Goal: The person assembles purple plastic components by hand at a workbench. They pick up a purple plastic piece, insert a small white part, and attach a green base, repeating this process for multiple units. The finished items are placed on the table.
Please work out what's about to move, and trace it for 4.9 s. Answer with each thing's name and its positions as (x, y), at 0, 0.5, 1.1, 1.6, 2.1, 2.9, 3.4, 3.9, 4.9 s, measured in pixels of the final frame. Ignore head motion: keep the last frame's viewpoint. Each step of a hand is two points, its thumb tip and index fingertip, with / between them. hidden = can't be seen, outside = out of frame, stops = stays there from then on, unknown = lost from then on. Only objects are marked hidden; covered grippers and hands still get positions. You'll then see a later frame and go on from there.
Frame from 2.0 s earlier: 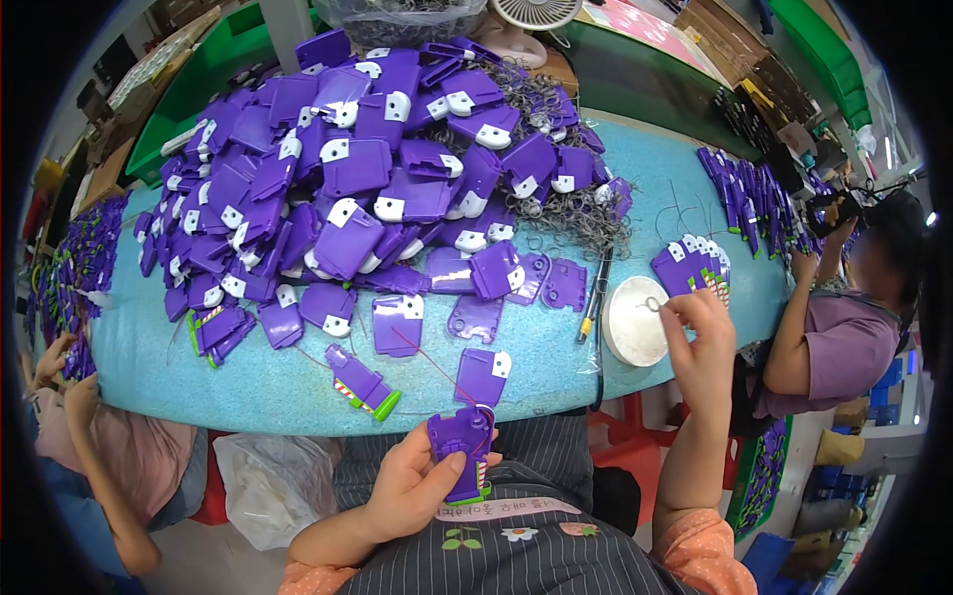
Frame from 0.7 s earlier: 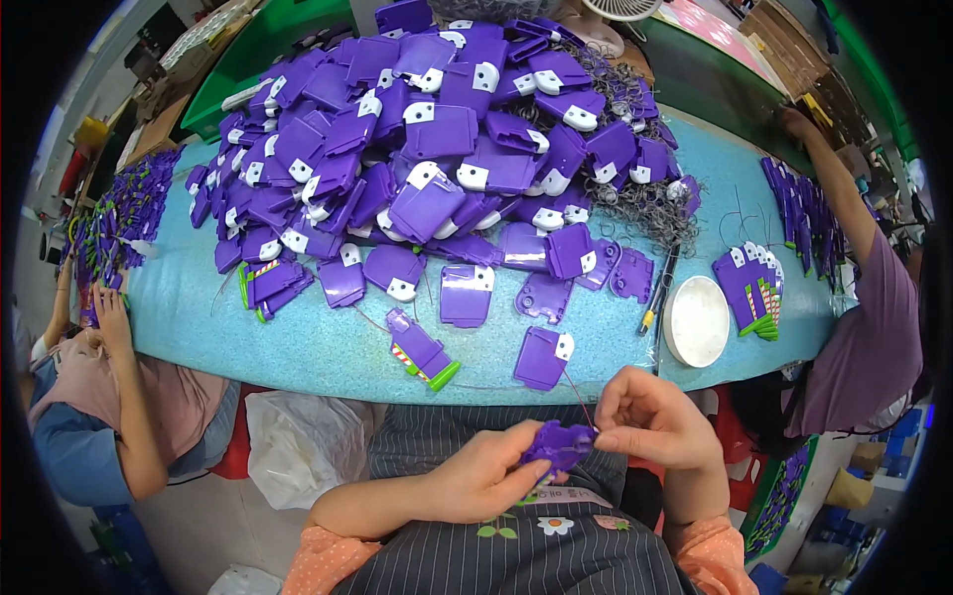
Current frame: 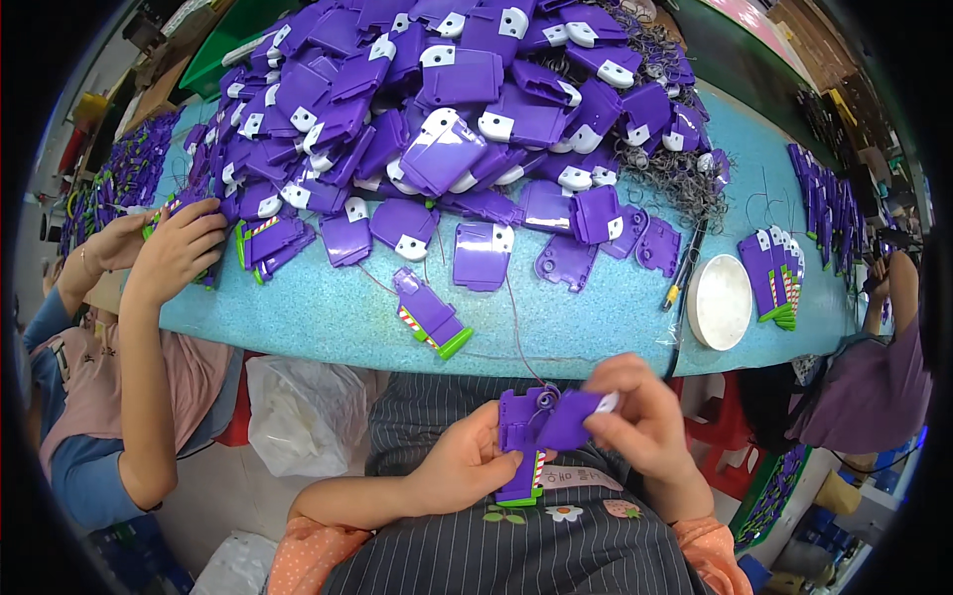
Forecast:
purple shell with green-tipped striped wing: (521, 443) (531, 451) (541, 446) (555, 418) (538, 402) (567, 430) (799, 313) (788, 268) (794, 278)
purple cover with white corner: (575, 419) (543, 427) (546, 438) (550, 407) (517, 383) (569, 427) (807, 293) (787, 255) hidden
purple cover with white corner: (597, 214) (597, 214) (597, 214) (597, 214) (597, 214) (597, 214) (591, 258) (581, 310) (595, 324)
purple shell half with round socket: hidden hidden hidden hidden hidden hidden hidden (583, 320) (372, 352)
left hand: (524, 457)/(541, 406) (544, 460)/(553, 425) (538, 454)/(541, 425) (543, 418)/(550, 389) (511, 393)/(516, 368) (550, 437)/(561, 410) (585, 252)/(613, 199) (541, 314)/(566, 315) (368, 360)/(390, 336)
right hand: (589, 421)/(594, 396) (558, 428)/(556, 391) (563, 446)/(576, 427) (573, 437)/(587, 401) (559, 447)/(561, 438) (563, 428)/(565, 404) (819, 306)/(826, 295) (769, 268)/(794, 257) (471, 379)/(449, 296)

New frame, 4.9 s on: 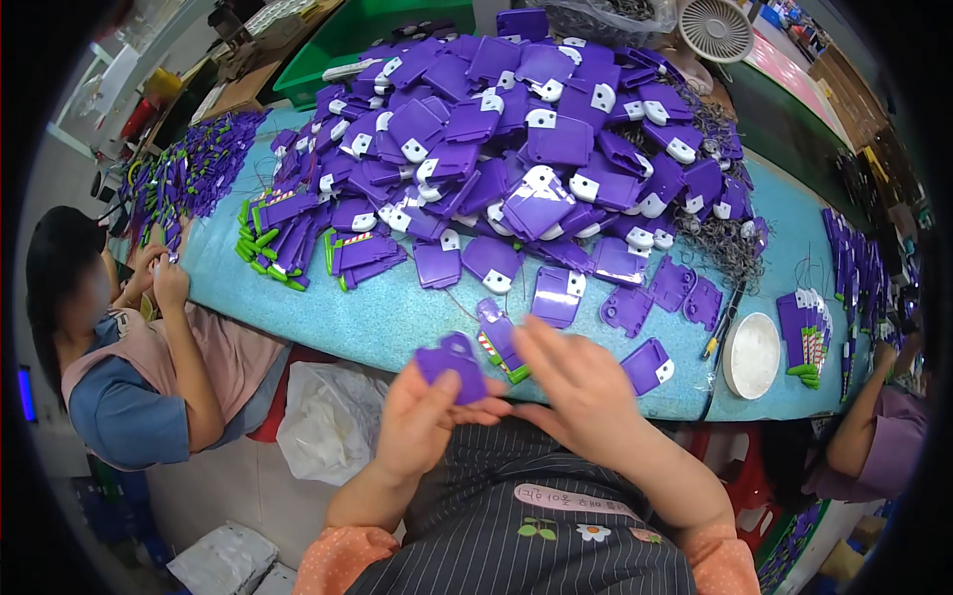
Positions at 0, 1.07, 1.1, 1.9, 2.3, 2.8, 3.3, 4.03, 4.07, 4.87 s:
purple wing with green tip and stripes: (503, 341) (561, 443) (561, 438) (583, 445) (578, 463) (588, 452) (580, 454) (584, 465) (584, 453) (600, 447)
purple shell half with round socket: (451, 369) (565, 403) (559, 394) (578, 416) (581, 423) (583, 432) (576, 427) (578, 417) (573, 405) (590, 419)
left hand: (448, 375)/(469, 357) (565, 417)/(579, 400) (556, 407)/(569, 385) (574, 438)/(585, 414) (576, 441)/(597, 421) (576, 450)/(591, 420) (571, 447)/(585, 422) (586, 459)/(603, 436) (581, 440)/(596, 415) (586, 438)/(594, 410)
right hand: (530, 406)/(526, 329) (639, 369)/(634, 341) (641, 381)/(637, 355) (608, 419)/(625, 433) (618, 417)/(638, 434) (614, 422)/(630, 435) (606, 423)/(621, 426) (646, 360)/(663, 350) (635, 378)/(653, 359) (616, 431)/(610, 405)

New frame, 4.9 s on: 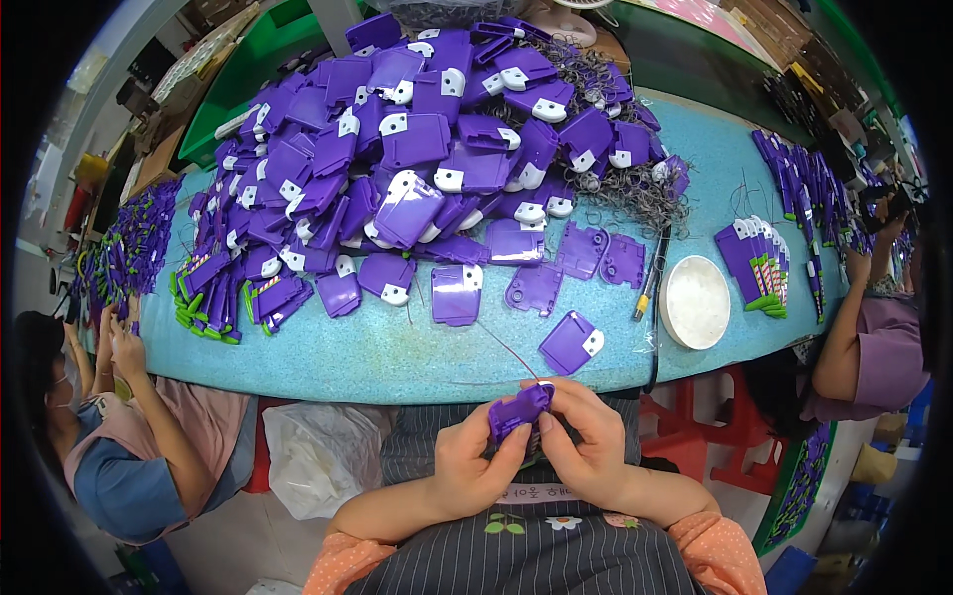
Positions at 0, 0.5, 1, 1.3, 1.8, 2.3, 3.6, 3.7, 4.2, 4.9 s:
purple wing with green tip and stripes: (526, 439) (514, 443) (527, 460) (560, 479) (563, 500) (559, 501) (517, 511) (522, 504) (526, 494) (533, 463)
purple cover with white corner: (570, 342) (570, 342) (570, 342) (570, 342) (570, 342) (570, 342) (544, 466) (540, 462) (543, 459) (540, 440)
purple shell half with round socket: (518, 409) (493, 407) (501, 392) (545, 441) (556, 451) (560, 447) (523, 462) (524, 459) (530, 453) (536, 431)
small metal torsion spring: hidden hidden (563, 397) (578, 445) (712, 333) (586, 447) hidden hidden hidden hidden
left hand: (521, 429)/(523, 399) (498, 427)/(508, 391) (501, 417)/(516, 379) (544, 459)/(555, 424) (556, 473)/(571, 436) (555, 474)/(574, 433) (526, 497)/(544, 451) (527, 496)/(548, 451) (542, 476)/(545, 455) (534, 459)/(537, 435)
right hand: (548, 416)/(535, 392) (590, 339)/(607, 319) (597, 396)/(591, 392) (594, 445)/(597, 438) (726, 344)/(728, 348) (611, 451)/(607, 447) (559, 465)/(549, 438) (555, 460)/(543, 433) (558, 456)/(553, 418) (555, 443)/(568, 429)

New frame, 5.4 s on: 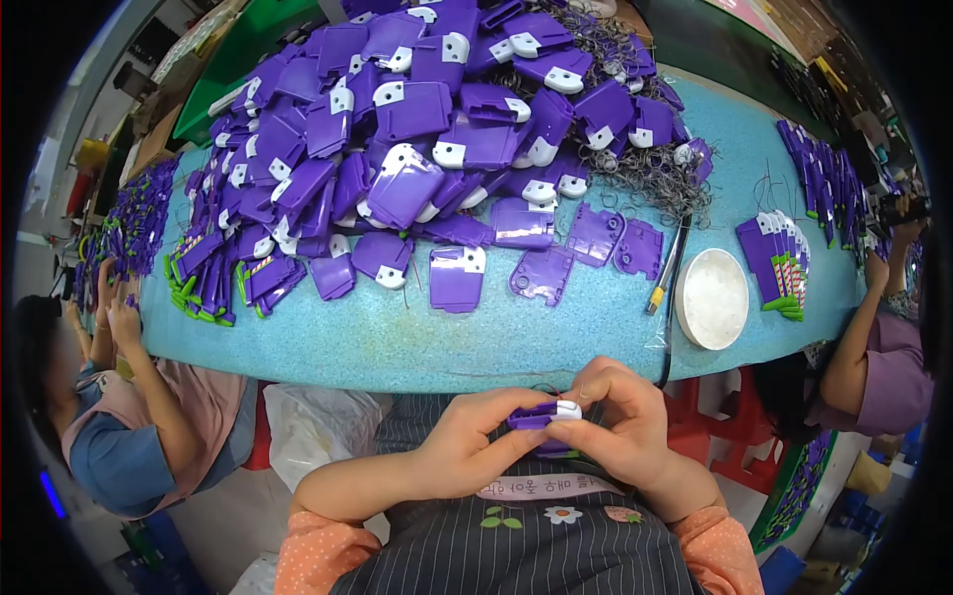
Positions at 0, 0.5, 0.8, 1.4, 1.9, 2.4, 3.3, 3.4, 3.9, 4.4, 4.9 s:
purple wing with green tip and stripes: (552, 446) (547, 418) (540, 419) (530, 438) (598, 430) (665, 417) (788, 268) stops
purple cover with white corner: (543, 419) (519, 394) (512, 396) (521, 428) (535, 448) (678, 392) (783, 238) stops
purple shell half with round socket: (539, 411) (514, 386) (507, 389) (520, 425) (598, 410) (675, 389) hidden hidden hidden hidden hidden
purple cover with white corner: (456, 280) (456, 280) (456, 280) (456, 280) (456, 280) (456, 280) (546, 369) (538, 373) (568, 342) stops
purple shell half with round socket: hidden hidden hidden hidden hidden hidden (539, 367) (531, 372) (456, 365) (381, 342) (487, 324)
purple wing with green tip and stripes: hidden hidden hidden hidden hidden hidden hidden hidden hidden (454, 319) (509, 312)
left hand: (541, 435)/(549, 406) (508, 398)/(513, 378) (511, 406)/(509, 386) (524, 442)/(527, 415) (536, 458)/(547, 430) (489, 368)/(468, 322) (512, 412)/(527, 358) (515, 415)/(523, 356) (448, 371)/(461, 352) (398, 355)/(388, 316) (477, 333)/(486, 299)
right hand: (553, 435)/(567, 404) (546, 439)/(550, 428) (534, 429)/(540, 420) (537, 448)/(541, 421) (557, 447)/(542, 392) (706, 388)/(714, 370) (546, 409)/(556, 330) (544, 405)/(553, 329) (532, 326)/(547, 247) (527, 347)/(509, 317) (522, 346)/(515, 322)

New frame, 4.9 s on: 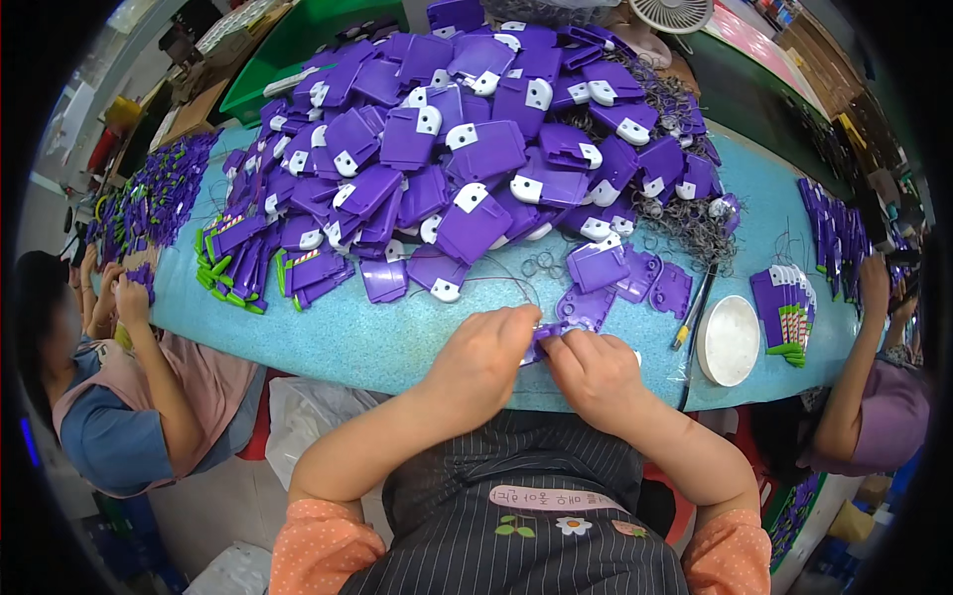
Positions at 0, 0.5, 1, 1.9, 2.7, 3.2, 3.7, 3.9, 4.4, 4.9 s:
purple shell half with round socket: (533, 344) (519, 332) (482, 311) (448, 328) (522, 430) (520, 408) (524, 420) (529, 425) (538, 431) (527, 411)
purple wing with green tip and stripes: (552, 335) (546, 324) (502, 358) (473, 393) (515, 472) (523, 454) (527, 460) (533, 469) (531, 442) (516, 427)
purple wing with green tip and stripes: hidden hidden (526, 320) (538, 372) (545, 358) stops
left hand: (520, 352)/(536, 320) (529, 349)/(518, 309) (516, 344)/(495, 300) (450, 340)/(459, 320) (516, 435)/(530, 416) (519, 430)/(537, 403) (525, 441)/(540, 410) (525, 446)/(543, 417) (531, 449)/(543, 409) (515, 421)/(517, 391)
right hand: (559, 368)/(555, 344) (550, 346)/(576, 334) (518, 404)/(565, 316) (548, 402)/(559, 349) (586, 364)/(572, 349) (560, 398)/(568, 381) (564, 410)/(573, 396) (565, 410)/(575, 400) (558, 409)/(563, 398) (540, 422)/(539, 381)

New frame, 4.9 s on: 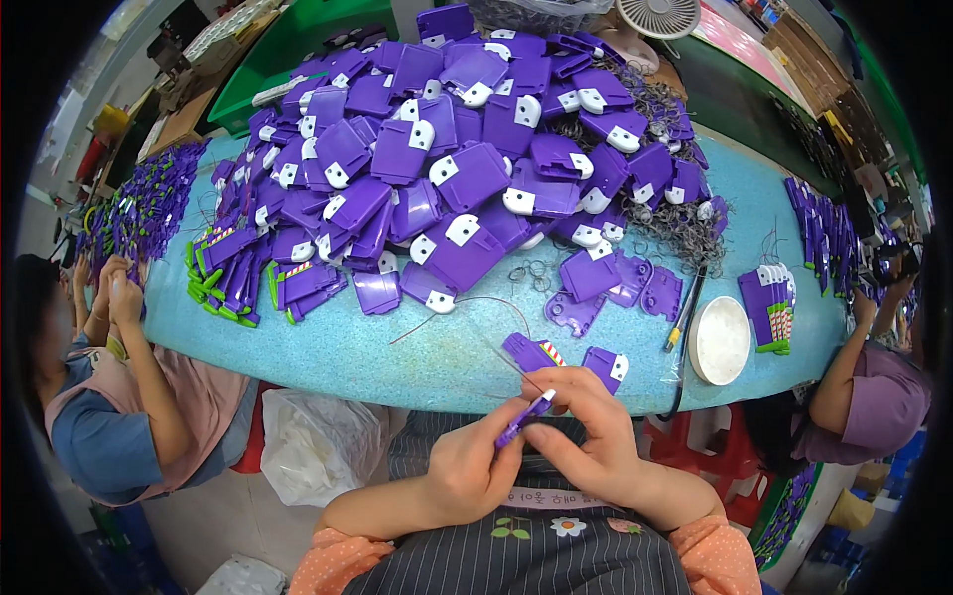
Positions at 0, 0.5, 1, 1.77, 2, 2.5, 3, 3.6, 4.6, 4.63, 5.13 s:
purple cover with white corner: (605, 370) (605, 370) (605, 370) (605, 370) (605, 370) (605, 370) (605, 370) (599, 463) (581, 473) (581, 473) (570, 427)
purple shell half with round socket: (524, 418) (505, 402) (492, 405) (520, 394) (566, 422) (593, 426) (596, 482) (555, 456) (573, 461) (573, 461) (552, 419)
purple wing with green tip and stripes: (514, 434) (527, 446) (506, 446) (535, 444) (564, 468) (585, 474) (574, 510) (549, 508) (565, 502) (565, 501) (587, 460)
small metal torsion spring: hidden hidden hidden (725, 334) (725, 353) (620, 432) (618, 478) (582, 434) hidden hidden hidden
left hand: (513, 429)/(514, 399) (512, 428)/(517, 392) (494, 430)/(500, 394) (520, 416)/(539, 380) (558, 446)/(578, 412) (584, 457)/(605, 416) (574, 497)/(598, 476) (554, 492)/(573, 445) (563, 487)/(569, 463) (564, 487)/(572, 463) (557, 436)/(565, 421)
right hand: (537, 428)/(535, 388) (529, 412)/(519, 398) (530, 412)/(526, 402) (732, 348)/(733, 347) (739, 362)/(740, 366) (637, 439)/(636, 433) (635, 469)/(630, 462) (610, 461)/(607, 435) (587, 475)/(600, 461) stops

